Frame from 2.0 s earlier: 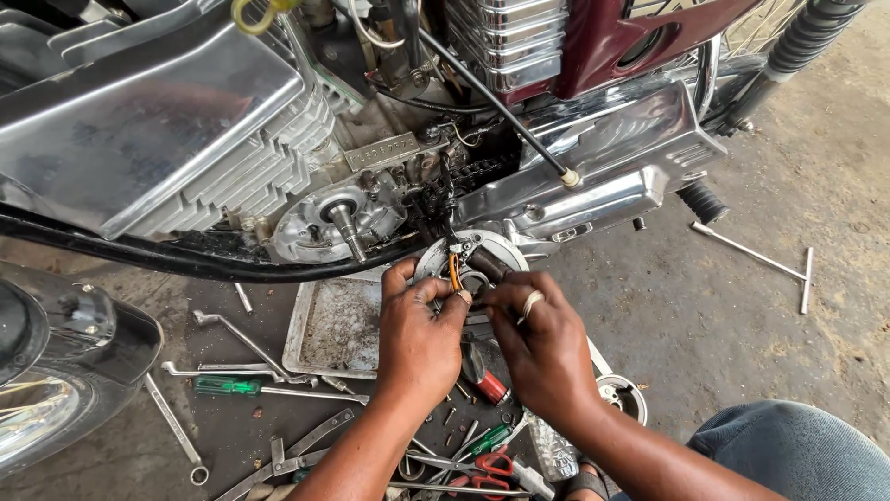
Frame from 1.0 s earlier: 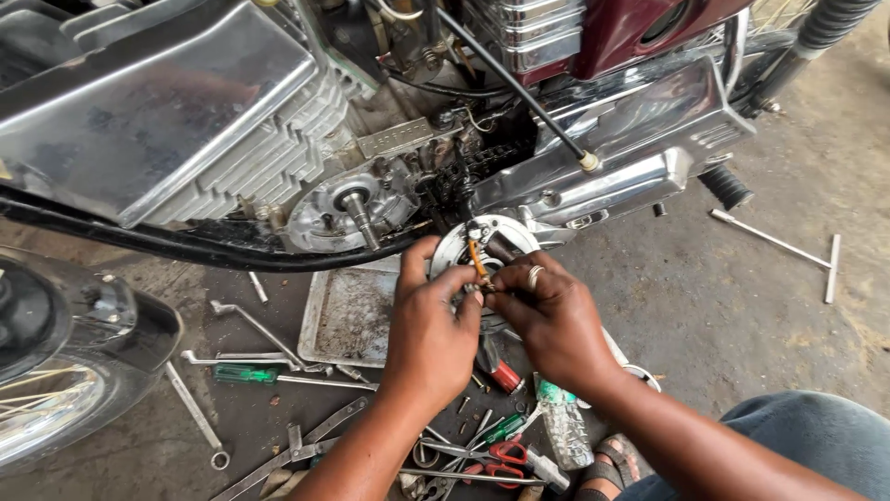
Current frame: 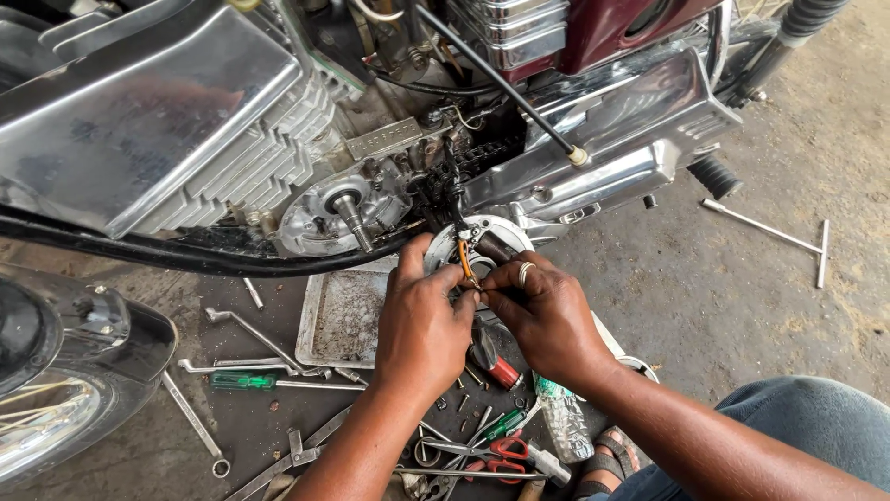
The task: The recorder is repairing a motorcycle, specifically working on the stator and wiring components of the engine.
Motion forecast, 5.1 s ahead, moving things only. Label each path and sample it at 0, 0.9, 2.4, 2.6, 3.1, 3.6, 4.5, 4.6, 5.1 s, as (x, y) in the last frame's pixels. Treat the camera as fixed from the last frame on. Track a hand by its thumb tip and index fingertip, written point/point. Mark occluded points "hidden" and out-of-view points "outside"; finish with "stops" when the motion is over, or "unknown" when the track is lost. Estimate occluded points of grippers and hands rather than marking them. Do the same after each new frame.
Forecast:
round metal stator plate with orange wires: (480, 260) (476, 266) (487, 263) (489, 263) (494, 261) (491, 260) (495, 274) (498, 272) (503, 270)
left hand: (473, 297)/(461, 282) (466, 303)/(453, 303) (449, 313)/(461, 295) (455, 305)/(461, 292) (474, 290)/(457, 285) (466, 288)/(457, 284) (472, 303)/(461, 291) stops
right hand: (484, 299)/(489, 289) (483, 313)/(476, 293) (473, 312)/(480, 288) (473, 308)/(481, 290) (480, 300)/(490, 289) (482, 300)/(479, 285) (492, 279)/(513, 265) (499, 267)/(518, 256) (520, 251)/(533, 242)

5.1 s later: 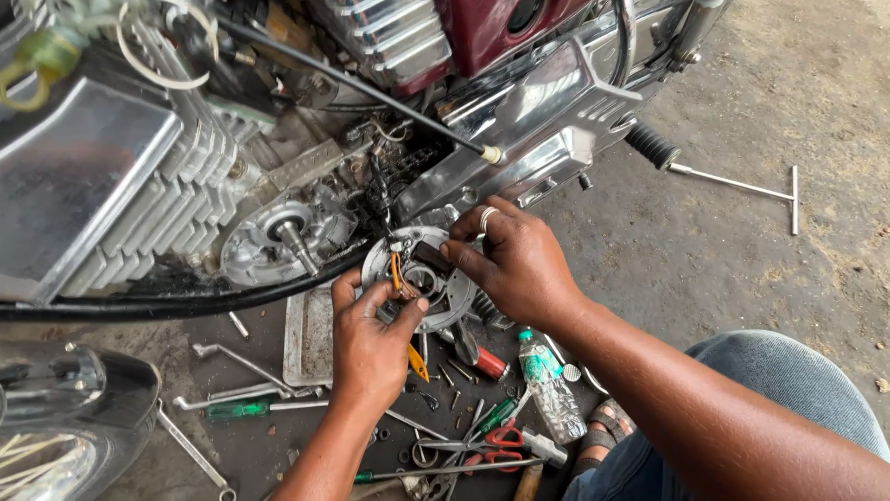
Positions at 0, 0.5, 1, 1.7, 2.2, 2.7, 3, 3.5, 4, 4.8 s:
round metal stator plate with orange wires: (419, 277) (418, 274) (415, 273) (413, 277) (413, 278) (404, 275) (395, 279) (386, 273) stops
roll of black electrical tape: (424, 454) (424, 454) (424, 454) (424, 454) (424, 454) (424, 454) (424, 454) (424, 454) (411, 444) (364, 383)
left hand: (423, 305)/(410, 298) (421, 303)/(403, 294) (412, 292)/(395, 301) (405, 294)/(388, 304) (393, 318)/(377, 293) (405, 326)/(375, 298) (388, 340)/(362, 316) (232, 402)/(203, 354) (247, 382)/(216, 335) (374, 416)/(371, 384)
right hand: (449, 252)/(461, 242) (447, 278)/(460, 247) (442, 283)/(447, 262) (439, 288)/(453, 277) (443, 292)/(449, 277) (439, 300)/(444, 290) (438, 302)/(443, 285) (432, 423)/(424, 396) (417, 457)/(414, 445) (386, 399)/(368, 382)

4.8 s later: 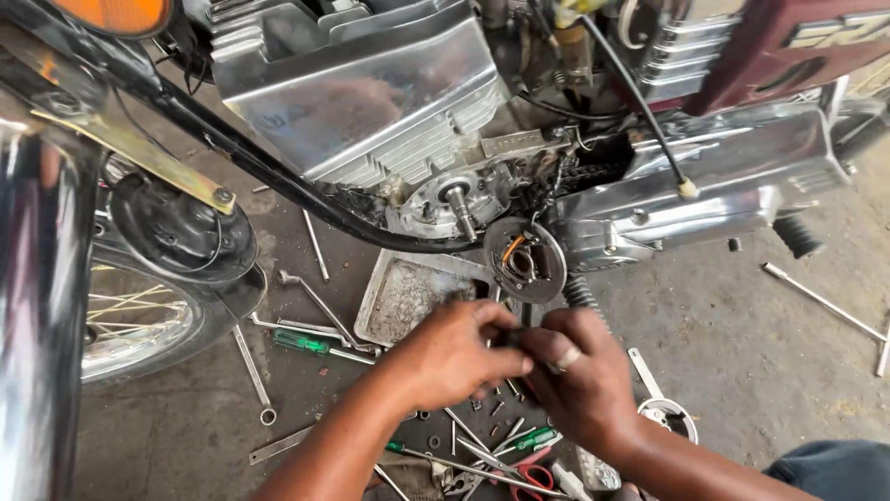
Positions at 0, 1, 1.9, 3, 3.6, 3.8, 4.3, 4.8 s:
roll of black electrical tape: (509, 341) (547, 323) (531, 248) hidden hidden hidden (451, 450) (451, 450)
short strip of black tape: hidden hidden hidden hidden (547, 308) (535, 295) (519, 288) (528, 285)
left hand: (526, 370)/(513, 344) (542, 361)/(540, 334) (526, 284)/(526, 257) (497, 324)/(491, 311) (451, 414)/(449, 419) (445, 422)/(443, 424) (512, 298)/(508, 297) (522, 290)/(512, 283)
right hand: (525, 362)/(524, 339) (566, 306)/(558, 308) (610, 336)/(614, 334) (545, 392)/(556, 396) (561, 319)/(552, 326) (554, 307)/(543, 312) (539, 312)/(526, 271) (547, 292)/(538, 267)

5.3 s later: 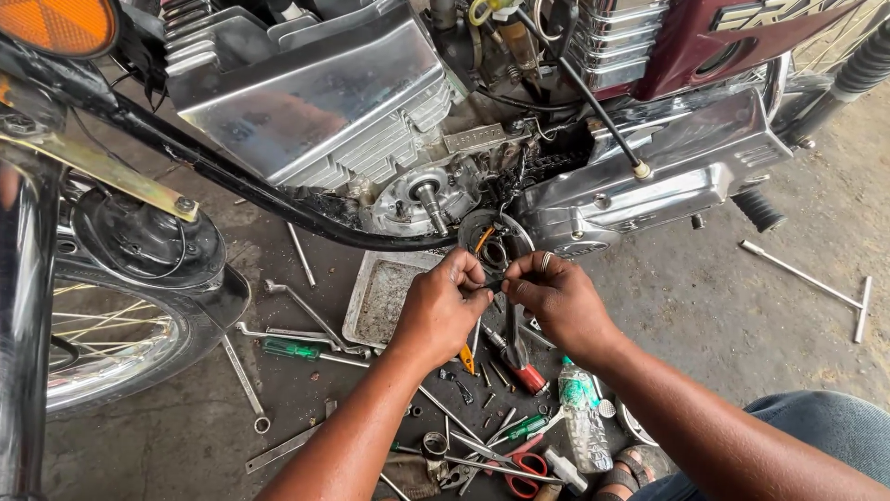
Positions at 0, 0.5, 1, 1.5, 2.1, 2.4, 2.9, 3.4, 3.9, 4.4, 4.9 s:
round metal stator plate with orange wires: (495, 249) (492, 250) (505, 258) (511, 257) (509, 258) (508, 257) (506, 260) (510, 261) (505, 261) (503, 261) (510, 262)
left hand: (491, 295)/(477, 283) (478, 257)/(468, 250) (487, 259)/(484, 262) (493, 260)/(490, 269) (494, 261)/(493, 268) (488, 265)/(482, 260) (492, 282)/(495, 274) (501, 281)/(504, 279) (496, 279)/(503, 279) (493, 278)/(501, 277) (485, 278)/(504, 277)
right hand: (509, 287)/(508, 280) (501, 300)/(503, 292) (492, 292)/(494, 282) (501, 278)/(508, 269) (494, 285)/(500, 272) (492, 279)/(498, 274) (499, 281)/(502, 274) (519, 290)/(517, 265) (504, 293)/(516, 279) (507, 289)/(514, 280) (495, 299)/(493, 285)

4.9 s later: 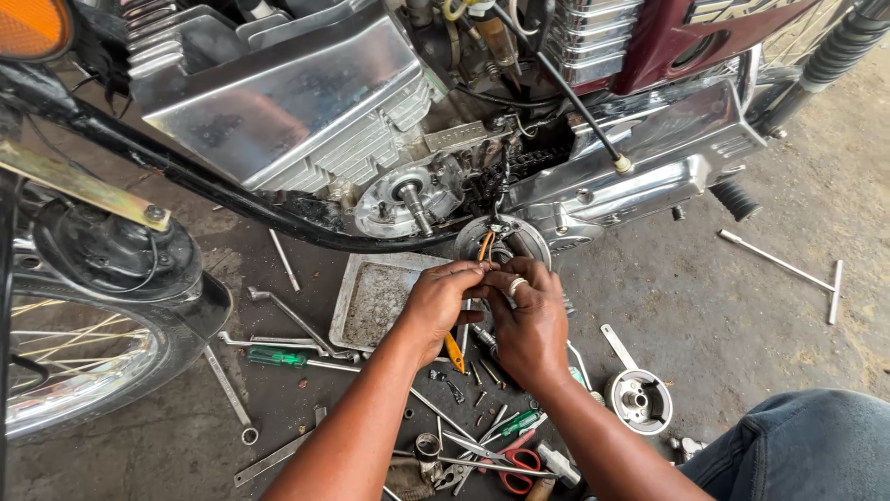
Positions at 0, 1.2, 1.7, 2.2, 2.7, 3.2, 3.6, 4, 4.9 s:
left hand: (477, 272)/(496, 270) (471, 268)/(472, 260) (470, 264)/(457, 257) (481, 273)/(484, 277) (476, 270)/(474, 271) (476, 267)/(477, 266) (481, 266)/(488, 268) (485, 268)/(493, 268) (472, 258)/(487, 272)
right hand: (488, 292)/(486, 278) (482, 277)/(486, 267) (480, 281)/(485, 271) (484, 279)/(488, 272) (481, 279)/(487, 271) (477, 279)/(486, 273) (483, 279)/(489, 275) (491, 279)/(507, 261) (484, 278)/(483, 268)

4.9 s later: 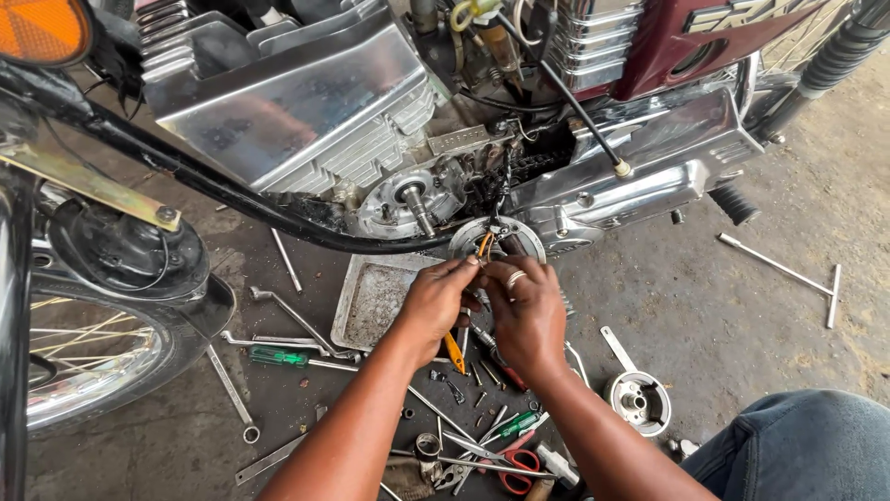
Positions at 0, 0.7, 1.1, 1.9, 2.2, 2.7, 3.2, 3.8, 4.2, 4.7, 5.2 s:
left hand: (475, 260)/(489, 274) (490, 262)/(487, 264) (483, 258)/(482, 258) (476, 254)/(477, 248) (473, 249)/(473, 243) (475, 255)/(475, 247) (498, 271)/(501, 262) (489, 274)/(498, 258) (482, 268)/(497, 265) (484, 267)/(499, 264) (490, 260)/(492, 263)
right hand: (486, 280)/(486, 270) (505, 297)/(496, 275) (490, 282)/(496, 268) (482, 271)/(487, 263) (481, 268)/(487, 261) (486, 270)/(490, 265) (508, 278)/(508, 265) (500, 269)/(507, 263) (494, 269)/(497, 268) (495, 289)/(490, 264) (504, 302)/(496, 278)

